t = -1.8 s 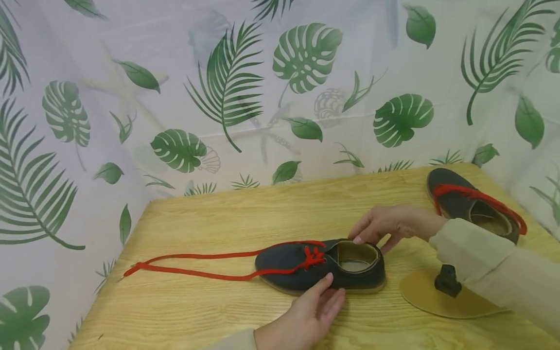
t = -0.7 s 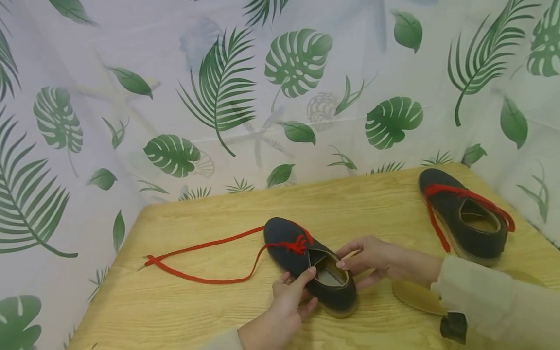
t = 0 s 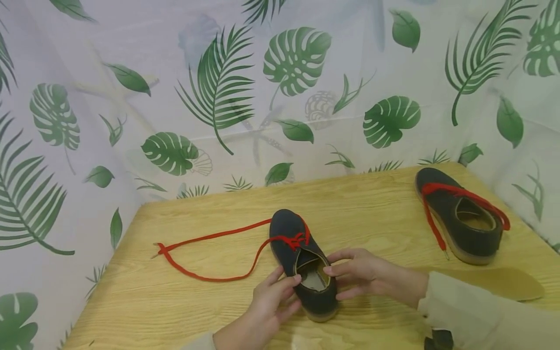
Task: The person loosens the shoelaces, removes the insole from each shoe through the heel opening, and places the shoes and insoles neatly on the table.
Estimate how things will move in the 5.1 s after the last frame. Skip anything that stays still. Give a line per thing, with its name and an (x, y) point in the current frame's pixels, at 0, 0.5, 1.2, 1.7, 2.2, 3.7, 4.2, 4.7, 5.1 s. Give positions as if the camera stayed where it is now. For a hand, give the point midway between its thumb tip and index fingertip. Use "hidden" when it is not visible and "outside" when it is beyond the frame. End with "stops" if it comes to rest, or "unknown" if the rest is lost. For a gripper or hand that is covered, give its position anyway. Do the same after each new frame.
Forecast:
navy shoe with red laces: (303, 262) (297, 260) (281, 254) (270, 246) (252, 244) (218, 243) (210, 244) (204, 244) (201, 244)
left hand: (299, 263) (292, 260) (277, 255) (265, 247) (248, 246) (215, 245) (208, 246) (202, 247) (200, 247)
right hand: (329, 258) (322, 257) (305, 251) (292, 243) (275, 242) (242, 241) (234, 241) (229, 242) (226, 242)

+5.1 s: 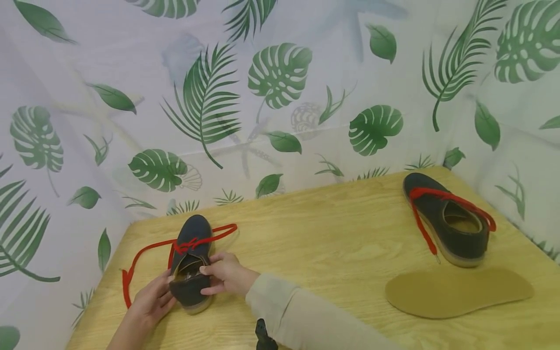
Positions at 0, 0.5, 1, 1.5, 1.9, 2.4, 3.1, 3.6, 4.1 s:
left hand: (191, 264) (191, 263) (187, 262) (180, 260) (179, 247) (204, 237) (228, 235) (253, 232) (284, 230)
right hand: (218, 258) (217, 257) (213, 263) (224, 253) (247, 236) (268, 230) (290, 224) (322, 219) (351, 213)

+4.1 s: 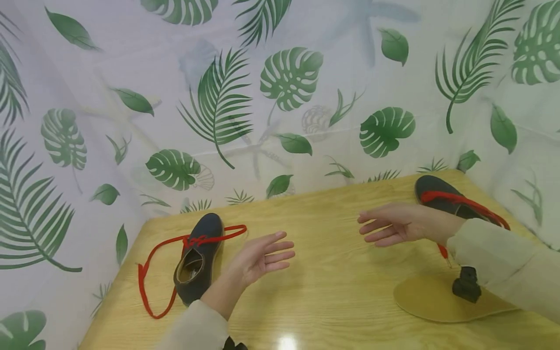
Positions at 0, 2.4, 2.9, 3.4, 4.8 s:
navy shoe with red laces and tan insole: (455, 206) (460, 220) (444, 226) (430, 228) (394, 227)
left hand: (293, 230) (450, 231) (437, 230) (422, 226) (384, 223)

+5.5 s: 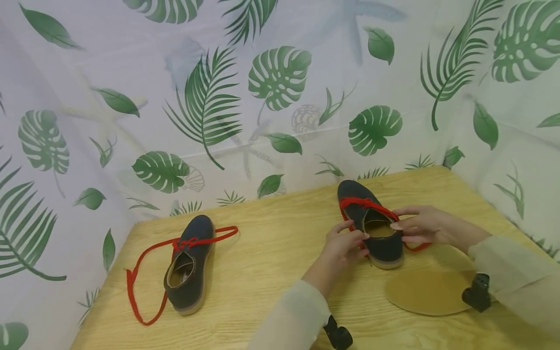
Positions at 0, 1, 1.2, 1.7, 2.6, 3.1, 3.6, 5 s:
navy shoe with red laces and tan insole: (371, 223) (352, 229) (348, 230) (341, 234) (328, 241) (324, 243) (317, 249) (313, 252)
left hand: (362, 222) (344, 231) (340, 233) (334, 236) (322, 245) (317, 247) (309, 253) (307, 256)
right hand: (389, 216) (371, 221) (367, 222) (359, 225) (347, 232) (342, 235) (336, 239) (343, 259)

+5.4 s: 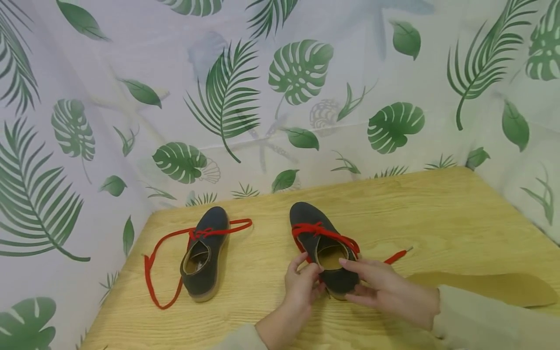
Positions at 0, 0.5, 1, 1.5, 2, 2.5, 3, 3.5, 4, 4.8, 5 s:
navy shoe with red laces and tan insole: (325, 248) (316, 251) (311, 255) (308, 258) (308, 255) (309, 258) (309, 260) (310, 260) (313, 268) (314, 275) (314, 275)
left hand: (320, 253) (321, 256) (324, 261) (343, 282) (323, 265) (306, 251) (292, 239) (295, 247) (299, 259) (299, 270) (299, 269)
right hand: (347, 252) (348, 248) (349, 250) (352, 248) (353, 248) (353, 247) (352, 247) (354, 243) (361, 246) (364, 253) (365, 253)

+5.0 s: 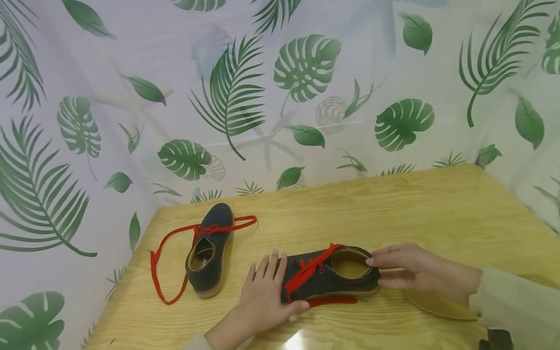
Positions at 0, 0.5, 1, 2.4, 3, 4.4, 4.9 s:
red shoelace: (309, 267) (309, 267) (305, 274) (296, 275) (284, 267) (268, 261) (266, 269)
left hand: (304, 267) (304, 265) (304, 276) (269, 239) (246, 234) (187, 230) (188, 229)

